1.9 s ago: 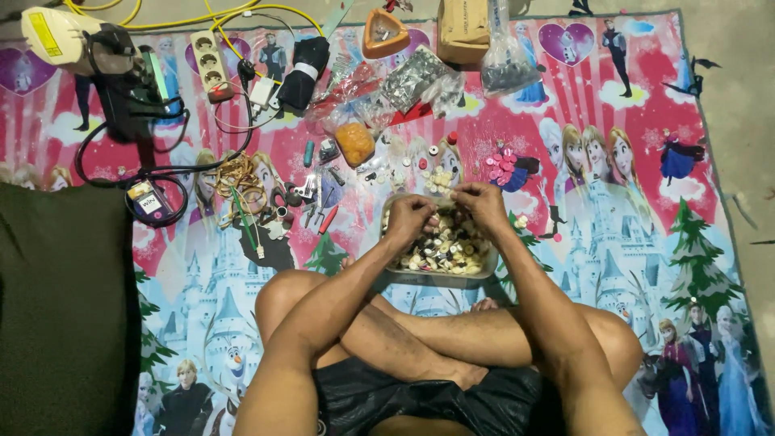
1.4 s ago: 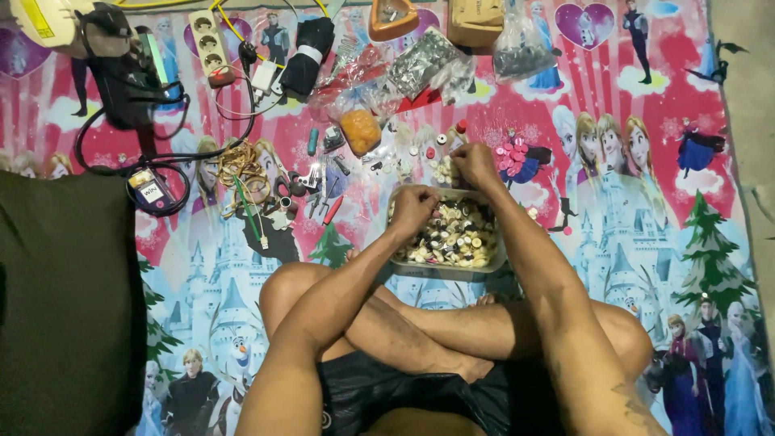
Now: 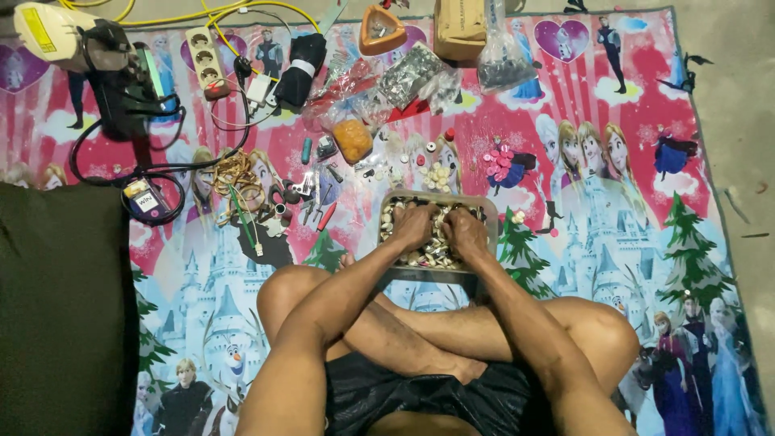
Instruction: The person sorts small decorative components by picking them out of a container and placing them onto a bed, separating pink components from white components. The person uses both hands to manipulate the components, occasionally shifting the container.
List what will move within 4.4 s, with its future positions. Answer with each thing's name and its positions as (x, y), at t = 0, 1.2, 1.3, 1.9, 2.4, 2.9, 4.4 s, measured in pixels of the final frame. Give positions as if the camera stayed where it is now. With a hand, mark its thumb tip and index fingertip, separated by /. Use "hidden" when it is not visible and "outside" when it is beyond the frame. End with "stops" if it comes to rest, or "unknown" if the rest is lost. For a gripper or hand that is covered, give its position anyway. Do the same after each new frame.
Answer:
small white button: hidden (445, 211) (444, 210) (442, 208) (443, 207) (440, 209) (436, 174)
left hand: (430, 224)/(438, 215) (436, 227)/(435, 223) (435, 226)/(435, 226) (438, 210)/(442, 204) (434, 205)/(436, 199) (432, 205)/(433, 197) (439, 173)/(442, 170)
right hand: (443, 225)/(446, 223) (441, 223)/(444, 221) (442, 221)/(446, 220) (445, 210)/(446, 201) (445, 203)/(447, 203) (445, 211)/(446, 205) (461, 175)/(463, 172)

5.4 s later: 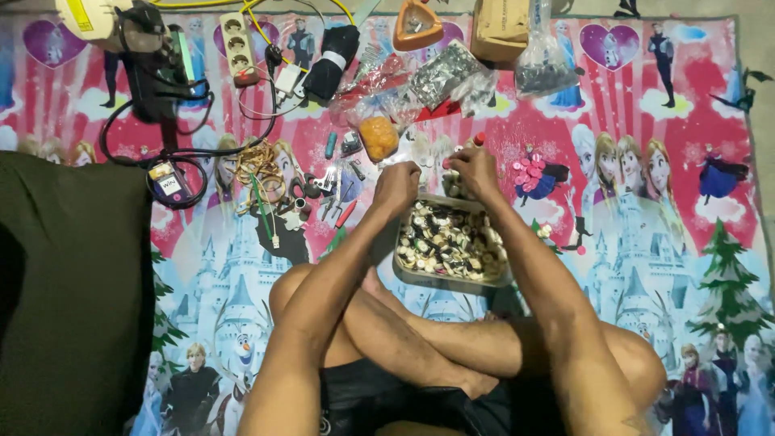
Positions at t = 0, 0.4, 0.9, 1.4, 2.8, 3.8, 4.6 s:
left hand: (418, 176)/(423, 175) (454, 223)/(461, 221) (449, 234)/(448, 231) (458, 225)/(462, 224) (454, 226)/(459, 223) (448, 216)/(452, 212) (456, 217)/(458, 215)
right hand: (447, 166)/(445, 160) (491, 232)/(492, 228) (480, 225)/(476, 221) (474, 225)/(474, 225) (470, 225)/(472, 219) stops

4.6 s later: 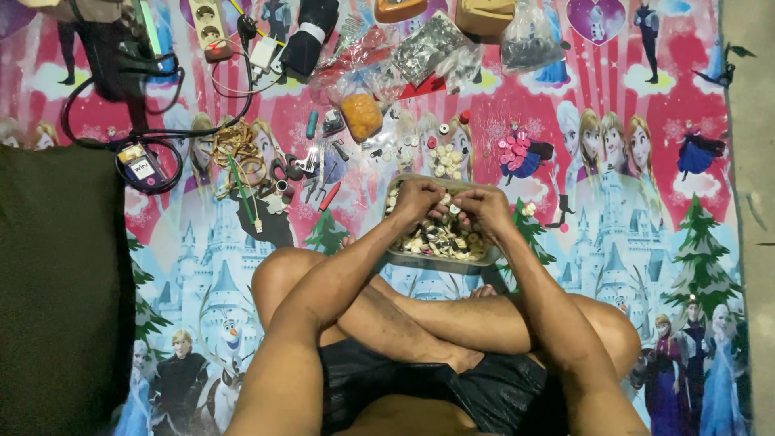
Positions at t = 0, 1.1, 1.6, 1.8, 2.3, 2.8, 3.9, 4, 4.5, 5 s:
small white button: (446, 199) (448, 191) (451, 144) (451, 145) (423, 140) (397, 152) hidden hidden hidden hidden
small cream button: (454, 208) (455, 194) (462, 147) (462, 150) (461, 147) (432, 137) hidden hidden hidden hidden
left hand: (443, 196)/(445, 194) (447, 186)/(447, 179) (453, 149)/(455, 142) (456, 155)/(458, 149) (424, 138)/(430, 137) (395, 151)/(398, 147) (441, 208)/(445, 205) (437, 215)/(443, 213) (426, 209)/(425, 207) (430, 217)/(433, 216)
right hand: (454, 201)/(456, 197) (455, 195)/(455, 186) (460, 148)/(460, 143) (461, 153)/(459, 151) (458, 149)/(461, 146) (434, 138)/(433, 130) (467, 211)/(465, 206) (465, 212)/(463, 207) (460, 229)/(460, 224) (462, 236)/(456, 224)

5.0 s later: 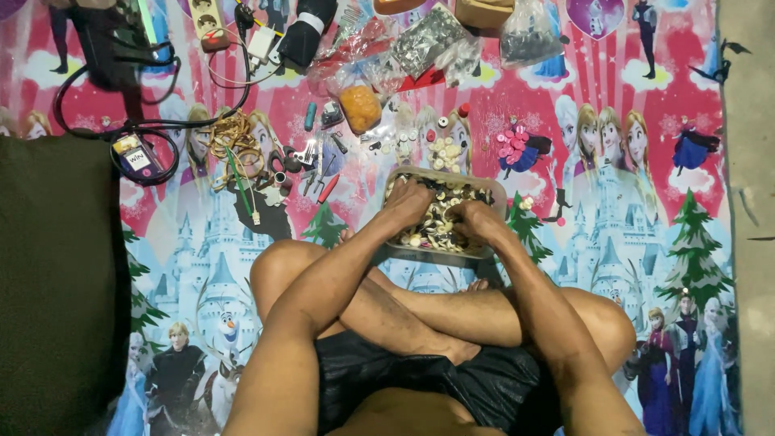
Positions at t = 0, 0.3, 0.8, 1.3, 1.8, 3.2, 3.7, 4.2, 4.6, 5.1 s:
left hand: (422, 208)/(426, 208) (423, 203)/(429, 201) (426, 202)/(430, 201) (446, 214)/(449, 204) (452, 205)/(452, 197) (437, 193)/(442, 192) (421, 193)/(427, 193) (412, 203)/(419, 205) (423, 207)/(429, 204) (441, 193)/(443, 190)
right hand: (454, 227)/(448, 216) (451, 224)/(448, 215) (456, 219)/(458, 216) (451, 213)/(450, 208) (451, 203)/(451, 198) (474, 203)/(474, 198) (439, 208)/(435, 204) (422, 219)/(422, 212) (423, 217)/(428, 211) (444, 202)/(448, 189)

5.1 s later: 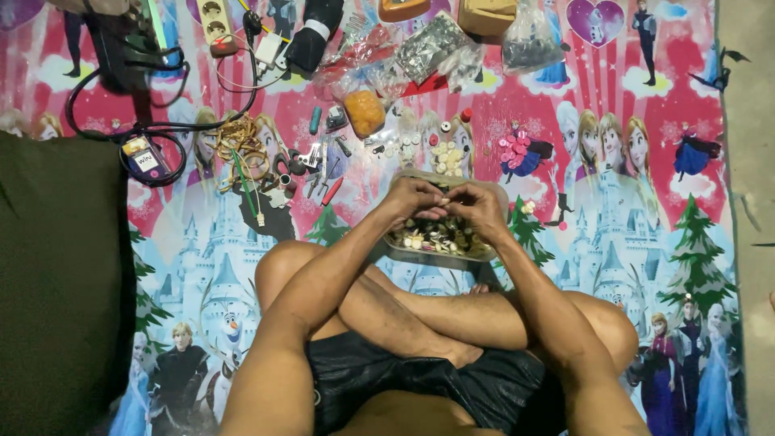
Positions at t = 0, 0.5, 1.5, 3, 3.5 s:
small cream button: (444, 201) (447, 202) (446, 204) (449, 195) (467, 147)
left hand: (441, 199)/(443, 196) (443, 202)/(442, 191) (444, 201)/(444, 198) (447, 195)/(448, 188) (444, 145)/(453, 145)
right hand: (444, 208)/(448, 194) (447, 205)/(450, 192) (443, 211)/(445, 194) (448, 195)/(450, 187) (469, 143)/(467, 144)

